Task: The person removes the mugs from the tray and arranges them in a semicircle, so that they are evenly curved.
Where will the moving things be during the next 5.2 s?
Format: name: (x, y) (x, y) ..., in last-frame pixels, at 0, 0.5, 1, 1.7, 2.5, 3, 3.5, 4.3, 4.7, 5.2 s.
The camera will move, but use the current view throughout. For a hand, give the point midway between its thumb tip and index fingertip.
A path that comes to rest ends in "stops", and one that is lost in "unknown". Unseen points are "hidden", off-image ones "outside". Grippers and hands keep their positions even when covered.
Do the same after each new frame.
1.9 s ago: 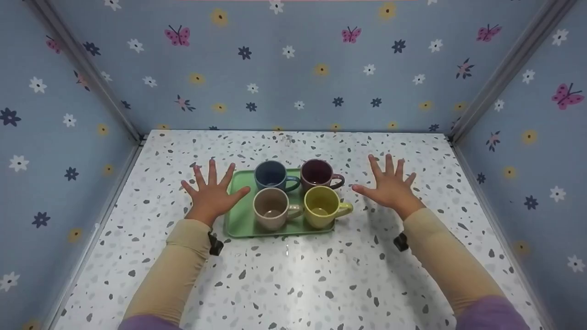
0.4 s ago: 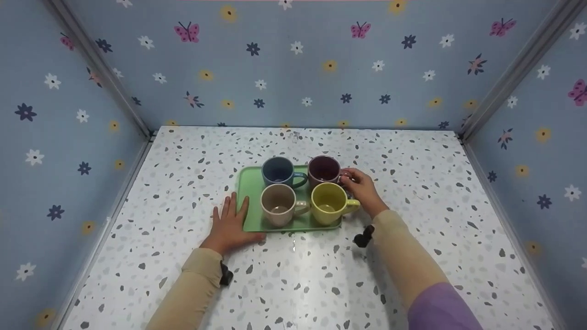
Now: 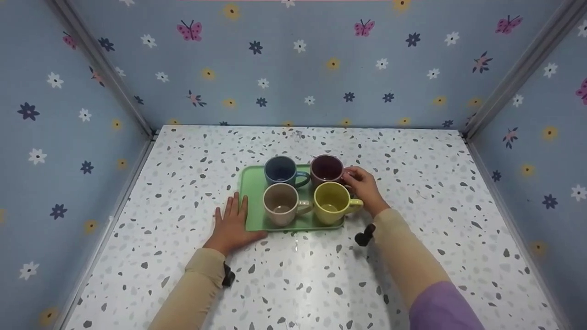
dark purple mug: (327, 171) (329, 170) (339, 167) (356, 169) (368, 174) (372, 169) stops
right hand: (335, 168) (339, 168) (350, 162) (367, 163) (378, 169) (381, 164) (383, 160) (400, 161) (393, 166) (380, 174)

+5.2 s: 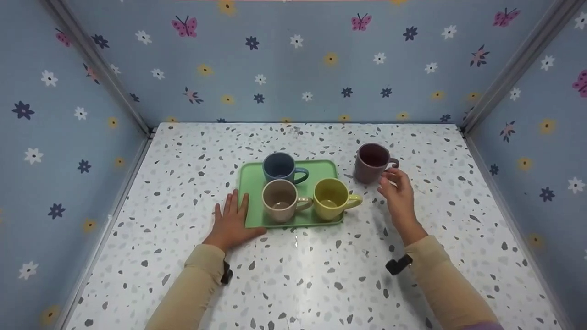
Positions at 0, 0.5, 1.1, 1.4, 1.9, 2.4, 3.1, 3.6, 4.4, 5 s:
yellow mug: (330, 199) (330, 199) (330, 198) (330, 199) (333, 199) (344, 197) (360, 194) (369, 194) (380, 192) (389, 189)
right hand: (378, 169) (355, 184) (342, 192) (342, 192) (345, 194) (355, 190) (373, 188) (380, 189) (391, 186) (400, 183)

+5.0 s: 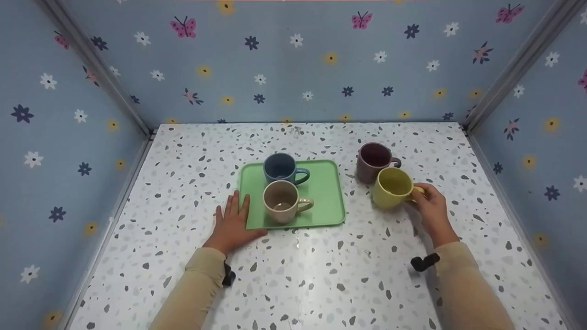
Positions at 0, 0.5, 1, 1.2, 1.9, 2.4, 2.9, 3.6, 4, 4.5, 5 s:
yellow mug: (392, 189) (399, 184) (401, 182) stops
right hand: (403, 183) (410, 179) (411, 177) (412, 177) (414, 173) (420, 169) (419, 157) (374, 157) (344, 166) (316, 180) (300, 189)

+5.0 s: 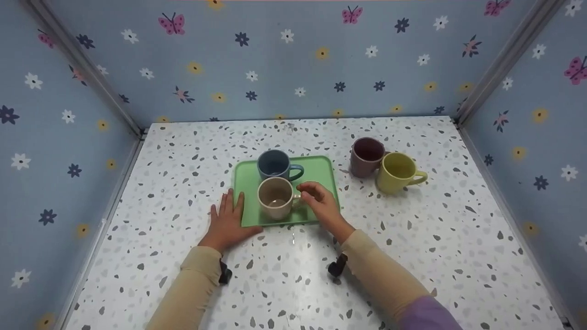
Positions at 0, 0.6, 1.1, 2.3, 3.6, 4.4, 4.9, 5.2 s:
beige mug: (275, 198) (275, 198) (280, 197) (322, 186) (373, 196) (389, 197) (397, 200) (404, 201)
right hand: (294, 186) (286, 192) (293, 192) (335, 183) (385, 193) (403, 192) (410, 195) (419, 195)

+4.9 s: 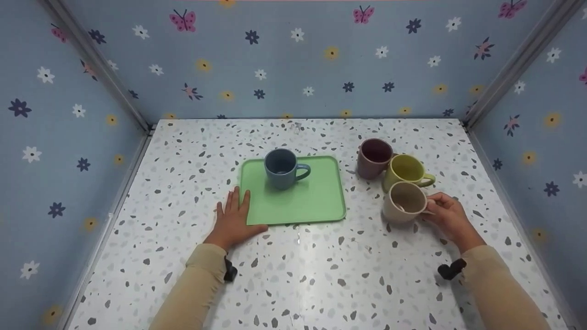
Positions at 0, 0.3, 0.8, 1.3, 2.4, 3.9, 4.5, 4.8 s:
beige mug: (405, 203) (411, 204) (417, 203) stops
right hand: (418, 198) (426, 198) (434, 197) (438, 163) (334, 145) (291, 161) (294, 165) (302, 168)

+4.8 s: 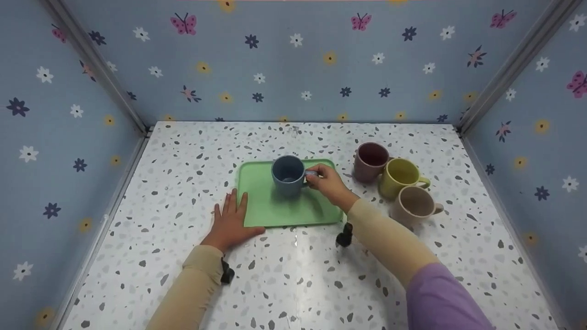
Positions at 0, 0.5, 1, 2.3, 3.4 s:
blue mug: (288, 176) (314, 177) (334, 191) (363, 219) (374, 225)
right hand: (300, 171) (325, 174) (347, 189) (375, 220) (391, 233)

